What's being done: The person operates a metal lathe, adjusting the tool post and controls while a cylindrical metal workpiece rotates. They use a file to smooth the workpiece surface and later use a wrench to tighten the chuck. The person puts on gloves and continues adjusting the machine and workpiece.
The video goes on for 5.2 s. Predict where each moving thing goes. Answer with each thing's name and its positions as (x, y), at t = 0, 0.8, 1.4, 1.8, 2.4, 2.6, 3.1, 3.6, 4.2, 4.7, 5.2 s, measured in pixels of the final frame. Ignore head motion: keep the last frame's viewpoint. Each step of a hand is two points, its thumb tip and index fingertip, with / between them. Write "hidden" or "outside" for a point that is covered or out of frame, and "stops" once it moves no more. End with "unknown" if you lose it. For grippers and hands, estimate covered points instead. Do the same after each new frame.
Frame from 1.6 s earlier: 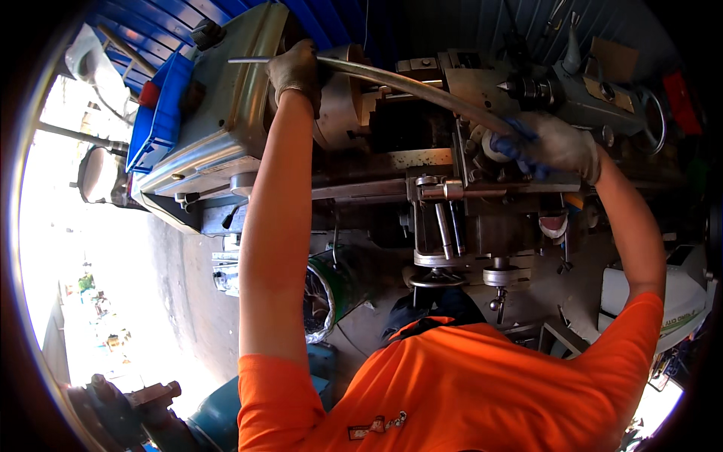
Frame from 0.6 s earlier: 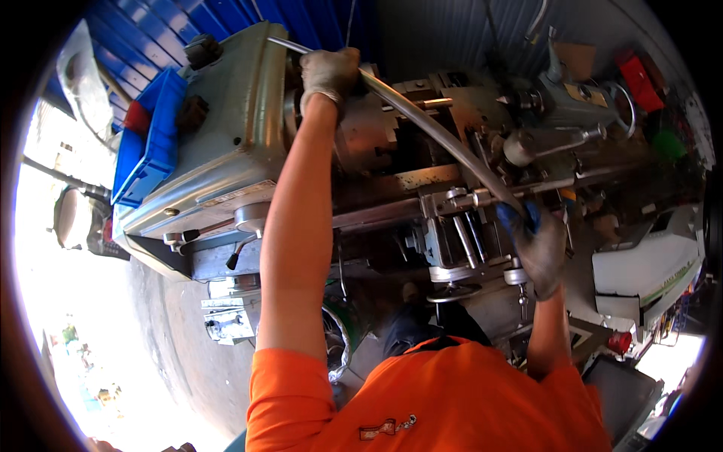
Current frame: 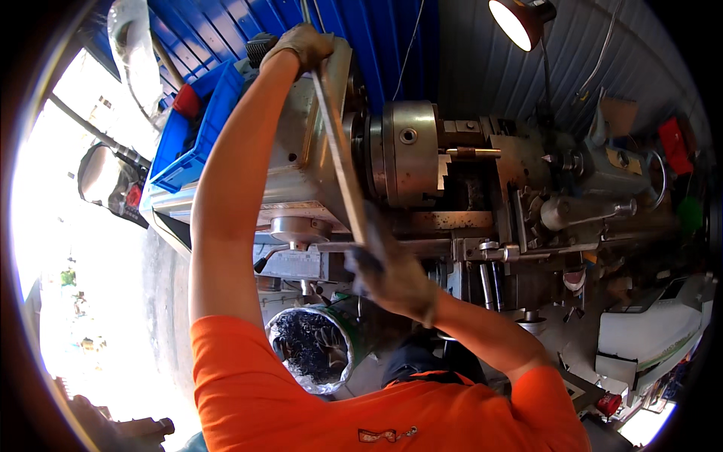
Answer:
long metal pipe: (340, 156) (254, 150) stops
gray tool post locking handle: (585, 210) (585, 210) (588, 202) (552, 174) (552, 245) (576, 242) (594, 231) (588, 208) (575, 246) (571, 192) (580, 206)
square tool post with cutting tools: (546, 221) (546, 221) (546, 221) (546, 221) (546, 221) (546, 221) (535, 222) (527, 223) (538, 222) (533, 218) (533, 218)
left hand: (306, 55)/(320, 46) (333, 252)/(353, 226) (458, 344)/(458, 336) (406, 355)/(407, 350) (420, 332)/(420, 324) (423, 333)/(423, 326) (431, 330)/(428, 321) (434, 327)/(430, 317) (434, 339)/(429, 330) (437, 352)/(429, 343) (450, 342)/(443, 337)
right hand: (352, 255)/(359, 210) (512, 329)/(507, 321) (629, 165)/(625, 155) (538, 128)/(535, 137) (536, 315)/(543, 295) (577, 311)/(585, 296) (610, 264)/(612, 260) (621, 196)/(613, 190) (582, 296)/(578, 274) (607, 143)/(599, 141) (615, 258)/(610, 244)

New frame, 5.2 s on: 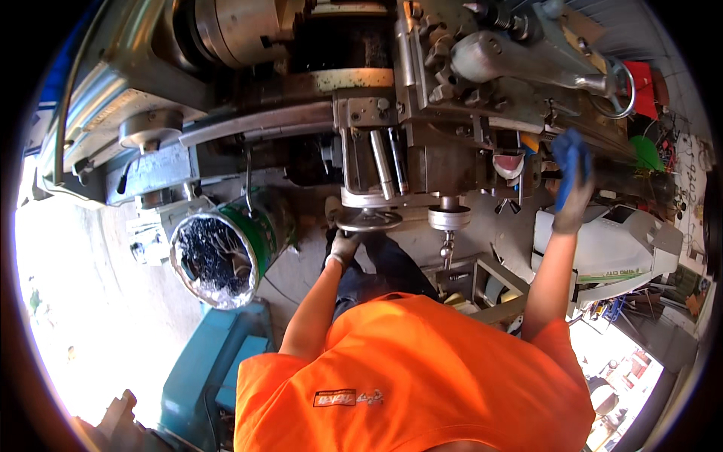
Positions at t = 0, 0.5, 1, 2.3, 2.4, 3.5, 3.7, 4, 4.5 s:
cross-slide crank with dial: (448, 242) (449, 247) (447, 249) (444, 248) (444, 248) (441, 257) (441, 257) (436, 245) (438, 246)
left hand: (362, 232)/(354, 225) (370, 224)/(356, 220) (359, 225)/(363, 222) (300, 231)/(301, 230) (297, 229)/(299, 228) (262, 205)/(258, 209) (259, 203)/(261, 207) (254, 199)/(258, 209) (258, 210)/(254, 213)
right hand: (578, 154)/(570, 134) (451, 261)/(454, 239) (442, 267)/(457, 244) (442, 267)/(441, 264) (448, 266)/(447, 263) (425, 255)/(436, 249) (425, 258)/(433, 248) (423, 248)/(433, 239) (429, 246)/(438, 239)

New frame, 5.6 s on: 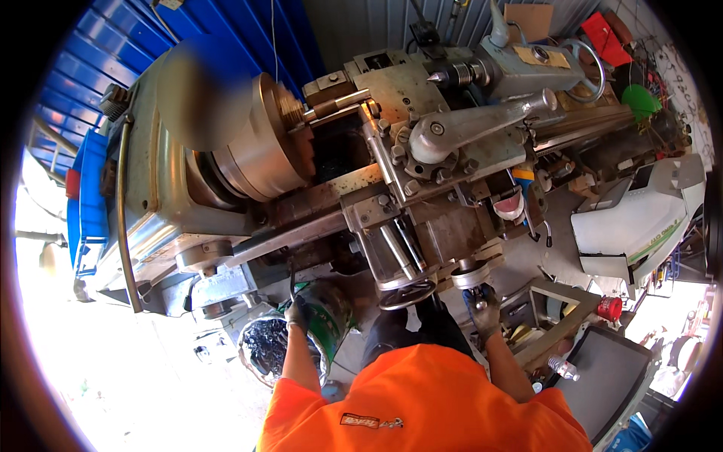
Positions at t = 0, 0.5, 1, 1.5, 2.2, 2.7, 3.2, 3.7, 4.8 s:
cross-slide crank with dial: (477, 296) (478, 296) (478, 296) (483, 295) (490, 289) (484, 294) (481, 295) stops
left hand: (298, 294)/(301, 300) (296, 297)/(297, 301) (313, 294)/(309, 298) (397, 309)/(393, 297) (430, 295)/(431, 292) (420, 287)/(419, 283) (420, 288)/(418, 283) (421, 288)/(421, 283) (432, 299)/(430, 296)
right hand: (466, 298)/(479, 286) (465, 296)/(476, 287) (468, 296)/(477, 289) (471, 297)/(470, 295) (474, 292)/(474, 295) (494, 304)/(495, 306) (461, 314)/(461, 317) (455, 313)/(453, 314) (451, 314)/(451, 316)

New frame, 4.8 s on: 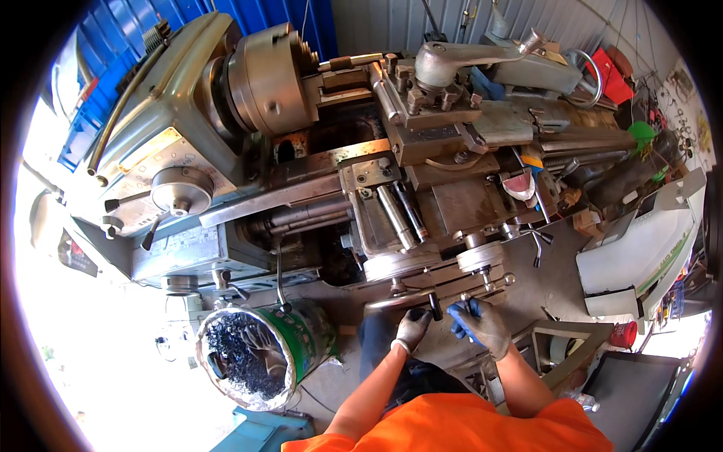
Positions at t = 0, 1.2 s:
large carriage handwheel: (400, 301) (415, 269)
left hand: (429, 314)/(426, 312) (458, 285)/(458, 275)
right hand: (454, 311)/(454, 316) (513, 253)/(509, 241)

